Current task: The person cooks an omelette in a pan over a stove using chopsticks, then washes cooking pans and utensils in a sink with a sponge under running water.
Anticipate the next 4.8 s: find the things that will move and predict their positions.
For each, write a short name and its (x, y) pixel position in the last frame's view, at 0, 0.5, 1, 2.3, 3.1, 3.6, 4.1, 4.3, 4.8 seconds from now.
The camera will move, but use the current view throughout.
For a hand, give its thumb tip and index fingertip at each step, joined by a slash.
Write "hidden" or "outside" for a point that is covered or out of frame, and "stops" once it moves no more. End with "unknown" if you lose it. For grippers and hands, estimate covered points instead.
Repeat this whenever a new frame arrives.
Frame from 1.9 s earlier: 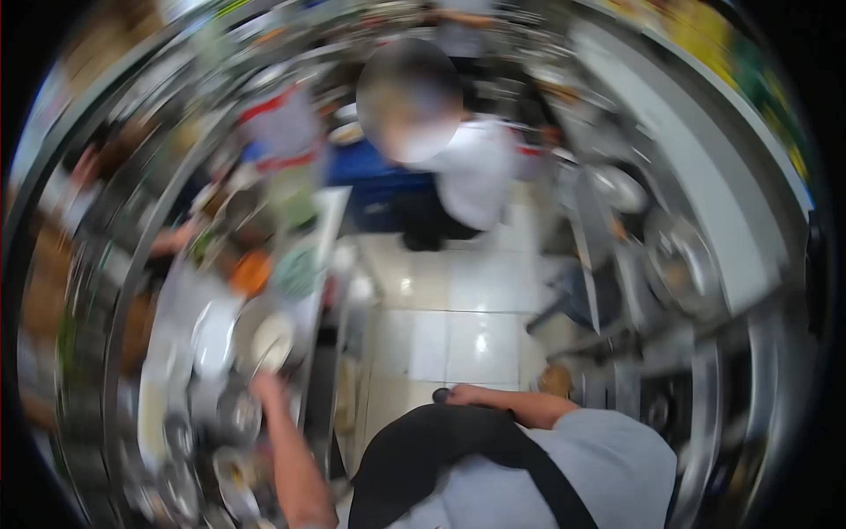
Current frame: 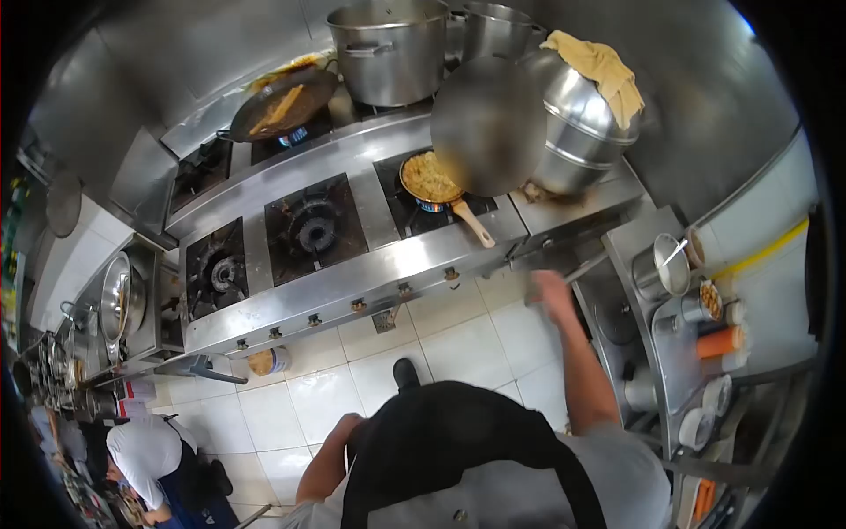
small black frying pan with wooden handle: (434, 181) (435, 173) (460, 174) (428, 181) (437, 184) (437, 184) (426, 182) (424, 190) (435, 184)
round golden omelette: (431, 177) (433, 170) (453, 171) (428, 182) (436, 182) (436, 182) (428, 188) (419, 189) (437, 182)
left hand: (367, 427)/(368, 425) (330, 365)/(330, 369) (393, 381)/(392, 377) (325, 359)/(328, 366) (360, 378)/(357, 379) (314, 396)/(314, 395) (313, 401)/(310, 399) (293, 388)/(292, 393) (325, 371)/(322, 370)
right hand: (538, 279)/(539, 277) (451, 230)/(452, 229) (497, 232)/(494, 231) (461, 238)/(461, 239) (481, 324)/(481, 328) (459, 238)/(460, 242) (424, 245)/(425, 244) (433, 254)/(435, 255) (439, 247)/(439, 248)

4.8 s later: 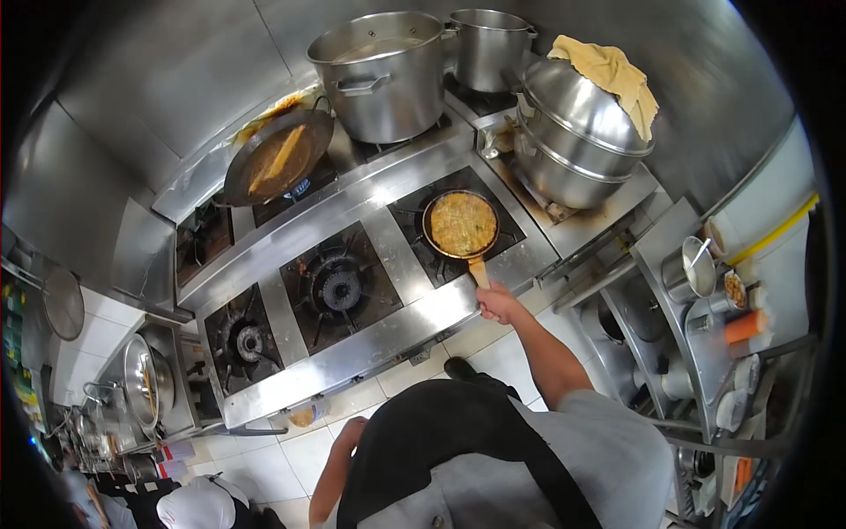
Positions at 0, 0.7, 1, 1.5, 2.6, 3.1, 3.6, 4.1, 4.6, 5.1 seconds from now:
small black frying pan with wooden handle: (461, 226) (456, 227) (450, 232) (360, 226) hidden (250, 171) (413, 228) (457, 216) stops
round golden omelette: (463, 224) (457, 225) (451, 230) (360, 226) hidden (252, 168) (413, 229) (456, 216) stops
left hand: (376, 427)/(372, 425) outside outside (327, 442)/(329, 442) unknown
right hand: (479, 295)/(477, 295) (483, 289)/(484, 294) (456, 293)/(454, 296) (394, 298)/(398, 298) unknown

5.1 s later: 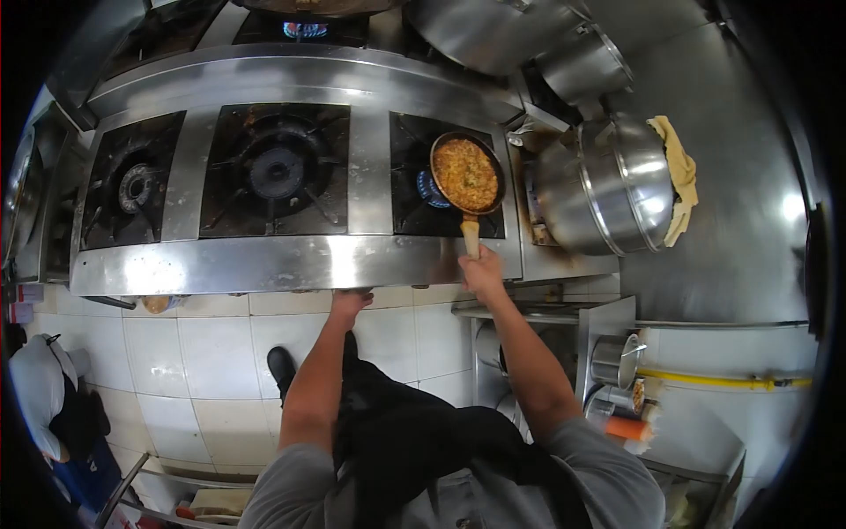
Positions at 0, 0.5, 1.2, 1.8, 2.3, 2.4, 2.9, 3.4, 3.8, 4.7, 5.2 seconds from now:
left hand: (366, 286)/(367, 280) (361, 283)/(362, 279) (361, 286)/(365, 281) (364, 288)/(367, 282) (292, 414)/(288, 407) (271, 446)/(270, 443) (165, 444)/(173, 445) unknown
right hand: (464, 257)/(465, 255) (463, 259)/(464, 256) (464, 259)/(464, 256) (465, 258)/(466, 256) (422, 351)/(426, 353) (386, 346)/(393, 347) (193, 371)/(206, 366) unknown

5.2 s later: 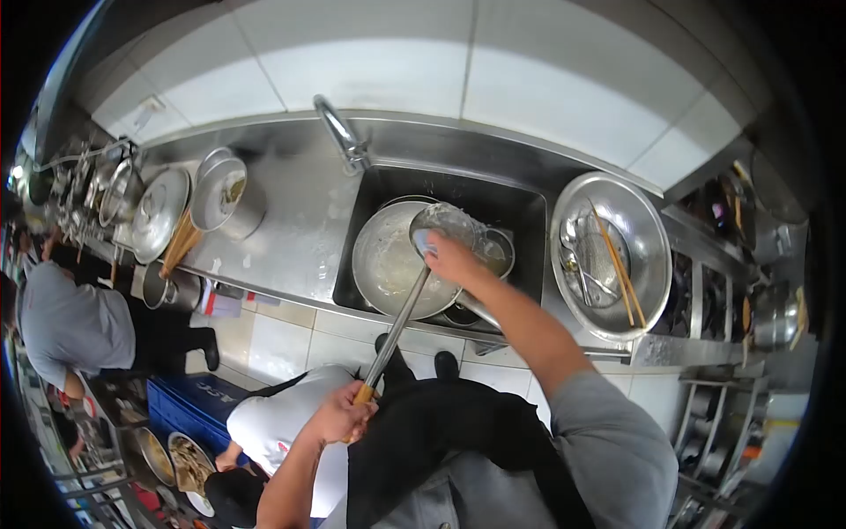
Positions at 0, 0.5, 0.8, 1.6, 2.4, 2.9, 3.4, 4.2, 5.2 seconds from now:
long steel ladle with wooden handle: (408, 304) (412, 299) (407, 301) (403, 302) (397, 304) (395, 303) (369, 315) (362, 295) (320, 293)
light blue sponge: (424, 242) (431, 229) (442, 200) (389, 203) (413, 212) (331, 207) stops
left hand: (375, 409)/(372, 401) (395, 416)/(388, 410) (387, 410)/(382, 407) (376, 382)/(363, 389) (375, 389)/(362, 395) (367, 385)/(353, 392) (346, 397)/(333, 402) (347, 383)/(335, 389) (275, 374)/(266, 378)
right hand: (429, 249)/(434, 234) (427, 235)/(428, 233) (437, 231)/(437, 224) (389, 224)/(384, 202) (405, 218)/(403, 207) (331, 160)/(339, 156) (372, 233)/(378, 235) (370, 205)/(376, 218) (399, 229)/(401, 223)

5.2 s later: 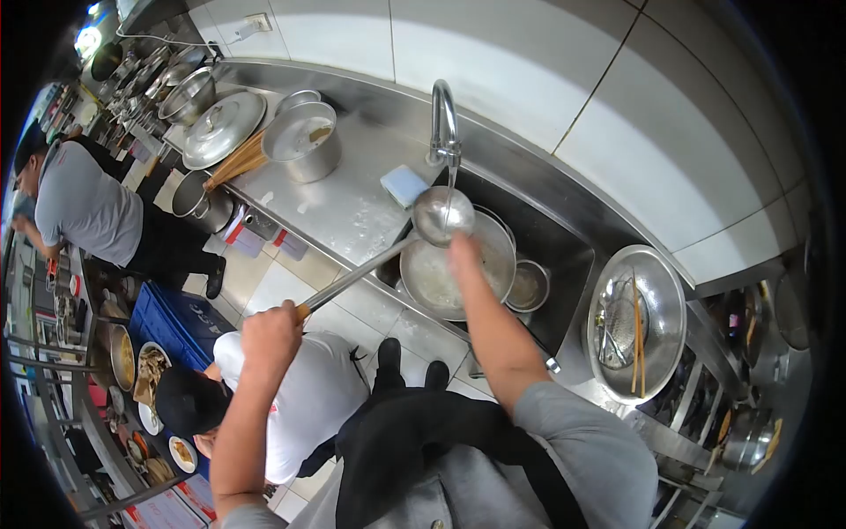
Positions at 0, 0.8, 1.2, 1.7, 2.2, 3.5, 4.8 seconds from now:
long steel ladle with wooden handle: (377, 261) (503, 315) (665, 434) (688, 417) (684, 407) (681, 395) (681, 395)
light blue sponge: (403, 185) (403, 185) (403, 185) (403, 185) (403, 185) (482, 270) (490, 208)
silver wok with metal handle: (457, 266) (457, 266) (457, 266) (457, 266) (455, 261) (461, 251) (530, 251)
left hand: (301, 322)/(290, 323) (436, 368)/(442, 379) (451, 392)/(447, 391) (501, 365)/(490, 370) (523, 323)/(519, 324) (419, 365)/(411, 359) (474, 368)/(466, 359)
right hand: (459, 231)/(461, 226) (497, 298)/(500, 292) (638, 440)/(644, 425) (673, 424)/(676, 425) (695, 391)/(702, 388) (480, 280)/(489, 269) (489, 223)/(489, 207)

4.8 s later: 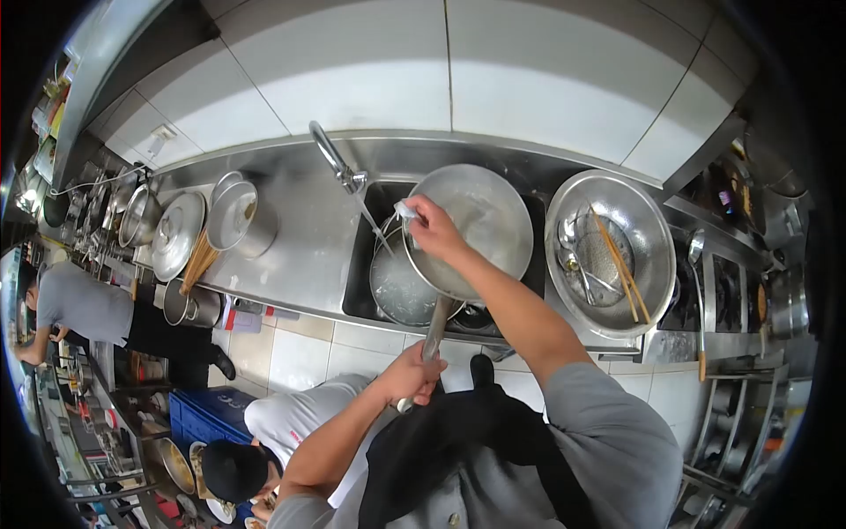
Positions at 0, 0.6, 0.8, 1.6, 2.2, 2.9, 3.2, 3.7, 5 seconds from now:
light blue sponge: (407, 212) (415, 251) (435, 215) (434, 229) (396, 252) (390, 254) (452, 249) (421, 267) (218, 213)
silver wok with metal handle: (468, 231) (436, 231) (446, 245) (425, 237) (427, 223) (438, 230) (420, 248) (411, 257) (384, 252)
left hand: (446, 365)/(436, 359) (429, 367)/(418, 365) (430, 375)/(419, 374) (427, 369)/(415, 368) (429, 360)/(419, 360) (420, 365)/(410, 362) (412, 369)/(402, 368) (399, 369)/(392, 368) (360, 354)/(356, 355)
right hand: (411, 226)/(405, 211) (416, 260)/(409, 248) (432, 232)/(428, 220) (439, 236)/(433, 232) (398, 254)/(395, 251) (399, 258)/(394, 256) (461, 262)/(455, 258) (433, 279)/(431, 278) (392, 240)/(391, 231)

